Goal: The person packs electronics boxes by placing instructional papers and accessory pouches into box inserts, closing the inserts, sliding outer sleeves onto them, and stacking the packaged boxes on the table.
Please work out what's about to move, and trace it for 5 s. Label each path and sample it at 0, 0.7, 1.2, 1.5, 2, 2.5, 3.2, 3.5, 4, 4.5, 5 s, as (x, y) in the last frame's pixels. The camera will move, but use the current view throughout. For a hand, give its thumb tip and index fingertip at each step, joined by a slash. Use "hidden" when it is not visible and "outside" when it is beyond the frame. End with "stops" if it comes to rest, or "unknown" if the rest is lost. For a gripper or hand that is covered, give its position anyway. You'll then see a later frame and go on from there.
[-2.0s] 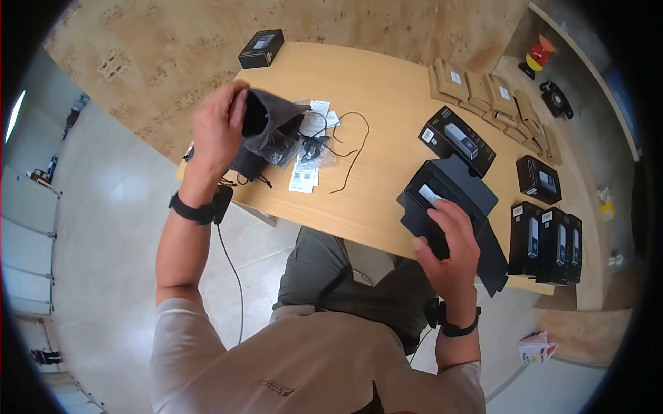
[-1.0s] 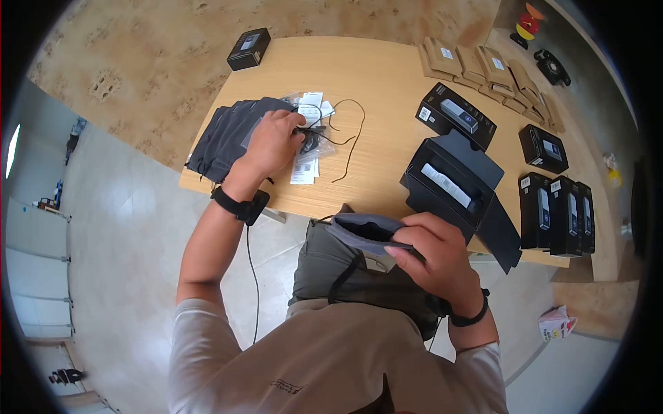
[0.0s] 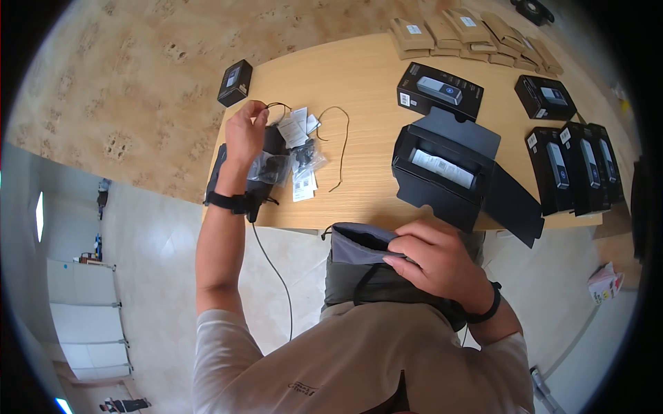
gray drawstring pouch: (360, 245) (394, 245) (398, 241) (403, 243) (367, 226) (325, 207) (347, 222) (352, 225) (358, 249) (344, 205) (335, 183)
thin black cord: (276, 107) (456, 169) (458, 176) (442, 166) stops
clear plastic accessory bag: (305, 157) (305, 157) (305, 157) (305, 154) (306, 148) (267, 132) (312, 188) (324, 185) hidden hidden hidden
left hand: (264, 110)/(261, 108) (447, 153)/(453, 145) (457, 196)/(451, 179) (396, 139)/(397, 128) (308, 167)/(303, 156) (241, 129)/(240, 127) (292, 185)/(289, 181) (308, 186)/(305, 181) (327, 215)/(329, 200) (306, 197)/(296, 181) (340, 204)/(348, 192)
right hand: (389, 258)/(394, 248) (410, 267)/(419, 261) (414, 265)/(422, 258) (419, 266)/(424, 256) (393, 253)/(396, 243) (338, 202)/(337, 191) (347, 209)/(346, 194) (353, 207)/(353, 193) (352, 206)/(351, 198) (372, 194)/(372, 184) (364, 225)/(356, 187)

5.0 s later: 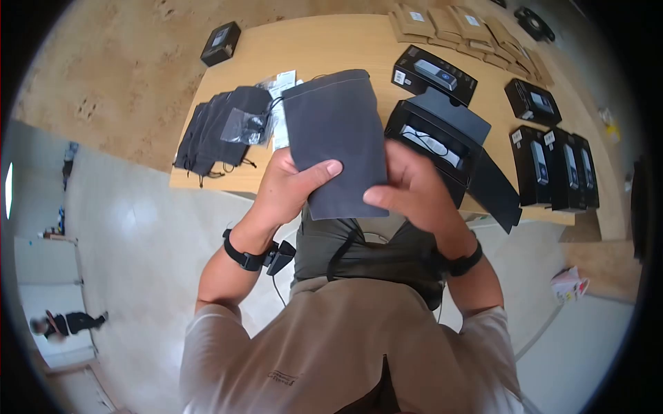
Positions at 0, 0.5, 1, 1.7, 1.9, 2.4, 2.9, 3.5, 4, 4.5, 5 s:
gray drawstring pouch: (336, 140) (369, 176) (355, 214) (426, 187) (454, 144) (444, 143) (442, 145) (420, 148) (408, 152) (408, 152) hidden
black box insert with flaps: (437, 146) (437, 146) (437, 146) (437, 146) (437, 146) (437, 146) (437, 146) (421, 150) (413, 156) stops
left hand: (338, 162)/(346, 152) (346, 200)/(360, 187) (344, 215)/(351, 183) (393, 202)/(406, 171) (425, 146)/(430, 133) (424, 141)/(433, 137) (415, 143)/(415, 147) (364, 141)/(360, 125) (376, 156)/(373, 135) (348, 172)/(372, 146) (381, 139)/(383, 119)
right hand: (366, 185)/(357, 147) (375, 189)/(365, 177) (382, 193)/(367, 174) (450, 190)/(440, 176) (466, 163)/(465, 145) (451, 157)/(453, 149) (438, 173)/(446, 167) (423, 194)/(433, 163) (418, 205)/(425, 172) (477, 168)/(481, 131) (434, 202)/(444, 175)

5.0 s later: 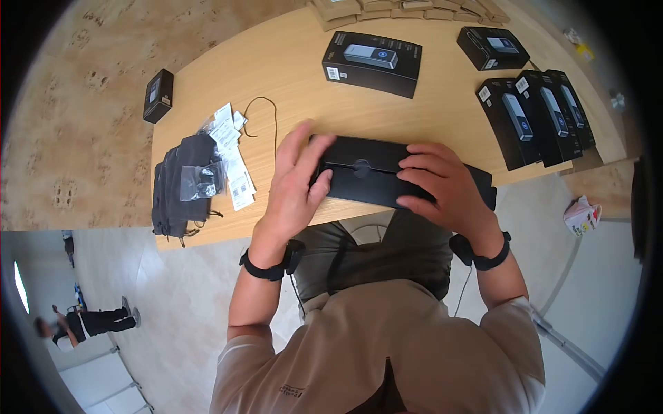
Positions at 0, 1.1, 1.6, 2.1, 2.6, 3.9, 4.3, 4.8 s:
black box insert with flaps: (365, 171) (340, 174) (371, 165) (346, 167) (346, 168) (346, 169) (258, 163) (302, 188)
black printed box sleeve: (372, 62) (372, 62) (372, 62) (372, 62) (372, 62) (363, 60) (397, 124) (398, 158)
left hand: (321, 160)/(317, 138) (326, 193)/(295, 169) (331, 186)/(328, 158) (323, 198)/(288, 170) (319, 200)/(295, 170) (334, 219)/(312, 181) (271, 212)/(233, 195) (301, 237)/(272, 207)
right hand: (401, 209)/(404, 177) (386, 184)/(385, 144) (428, 173)/(434, 147) (394, 188)/(382, 151) (395, 195)/(381, 153) (385, 86)/(382, 38) (434, 161)/(426, 102) (434, 183)/(421, 125)

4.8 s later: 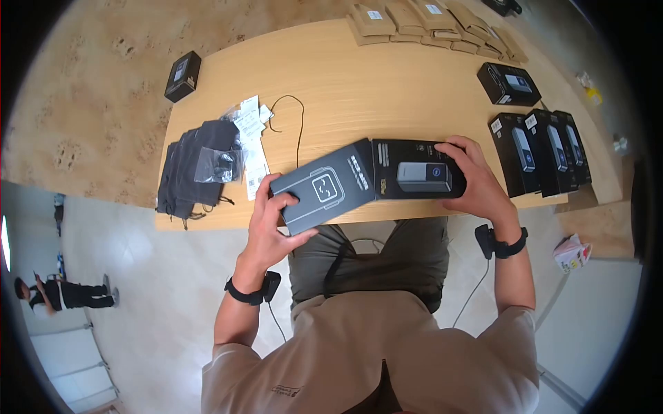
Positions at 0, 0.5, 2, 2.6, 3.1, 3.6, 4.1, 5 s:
black box insert with flaps: (323, 186) (338, 203) hidden hidden hidden hidden hidden hidden
black printed box sleeve: (418, 170) (403, 191) (217, 60) (207, 61) (207, 60) (204, 65) stops
black printed box sleeve: (509, 84) (509, 84) (509, 84) (509, 84) (509, 84) (509, 84) (488, 81) (410, 171)
left hand: (313, 234)/(293, 199) (329, 241)/(315, 197) (225, 75)/(201, 65) (215, 73)/(191, 70) (215, 71)/(202, 56) (458, 93)/(456, 68) (480, 97)/(475, 63) (340, 231)/(321, 172)
right hand: (444, 199)/(441, 145) (425, 224)/(418, 164) (437, 174)/(436, 158) (433, 176)/(433, 161) (431, 173)/(436, 157) (436, 174)/(442, 164) (443, 172)/(448, 163) (456, 172)/(460, 182)

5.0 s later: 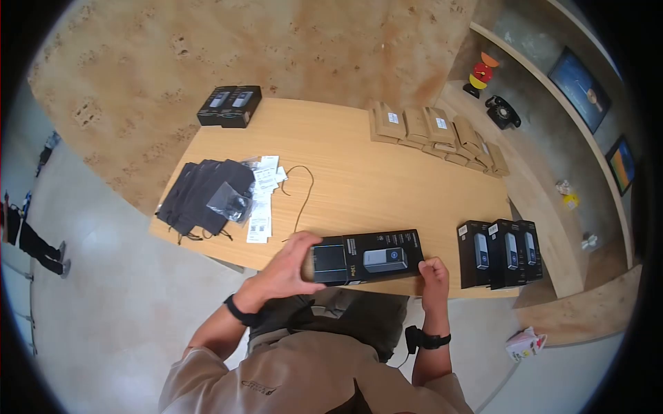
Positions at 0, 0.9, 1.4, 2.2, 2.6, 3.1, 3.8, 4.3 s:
black printed box sleeve: (383, 256) (411, 181) stops
black box insert with flaps: (331, 261) (351, 250) (357, 252) (356, 255) (359, 251) (361, 250) (377, 251) (377, 251)
white instruction papers: (267, 174) (267, 174) (267, 174) (267, 174) (267, 174) (272, 170) (374, 225) (398, 264)
left hand: (320, 288)/(319, 239) (325, 273)/(329, 217) (330, 255)/(332, 219) (339, 222)/(332, 222) (327, 232)/(329, 212) (266, 186)/(273, 168) (341, 237)/(358, 224) (361, 285)/(390, 261)
right hand: (420, 262)/(422, 270) (361, 280)/(374, 232) (416, 275)/(406, 269) (369, 282)/(379, 252) (365, 286)/(386, 238) (366, 284)/(390, 240) (406, 269)/(391, 248) (396, 262)/(384, 259)

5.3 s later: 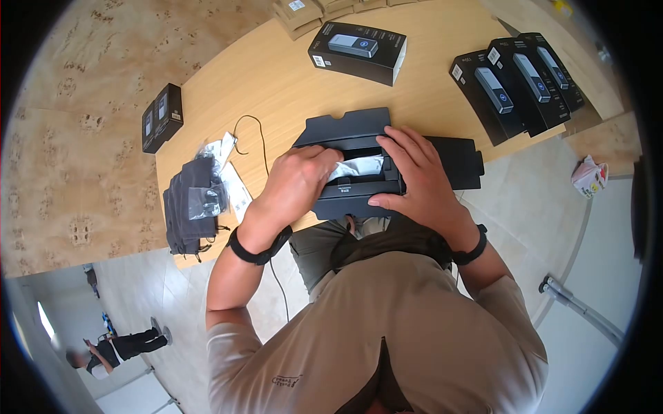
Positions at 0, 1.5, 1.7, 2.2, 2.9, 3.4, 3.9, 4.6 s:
black box insert with flaps: (354, 168) (338, 163) (337, 163) (350, 161) stops
white instruction papers: (357, 167) (347, 158) stops
thin black cord: (261, 137) (262, 139) (258, 131) (253, 133) (329, 111) (368, 133) (347, 161) (340, 162)
left hand: (329, 166)/(334, 157) (256, 151)/(252, 145) (259, 153)/(255, 145) (236, 150)/(227, 125) (309, 131)/(312, 128) (342, 137)/(350, 133) (323, 172)/(328, 160) (309, 175)/(308, 163)
right hand: (375, 200)/(383, 141) (326, 185)/(313, 150) (307, 201)/(290, 171) (251, 157)/(239, 128) (345, 92)/(334, 87) (393, 137)/(390, 129) (370, 169)/(367, 163) (429, 252)/(420, 237)

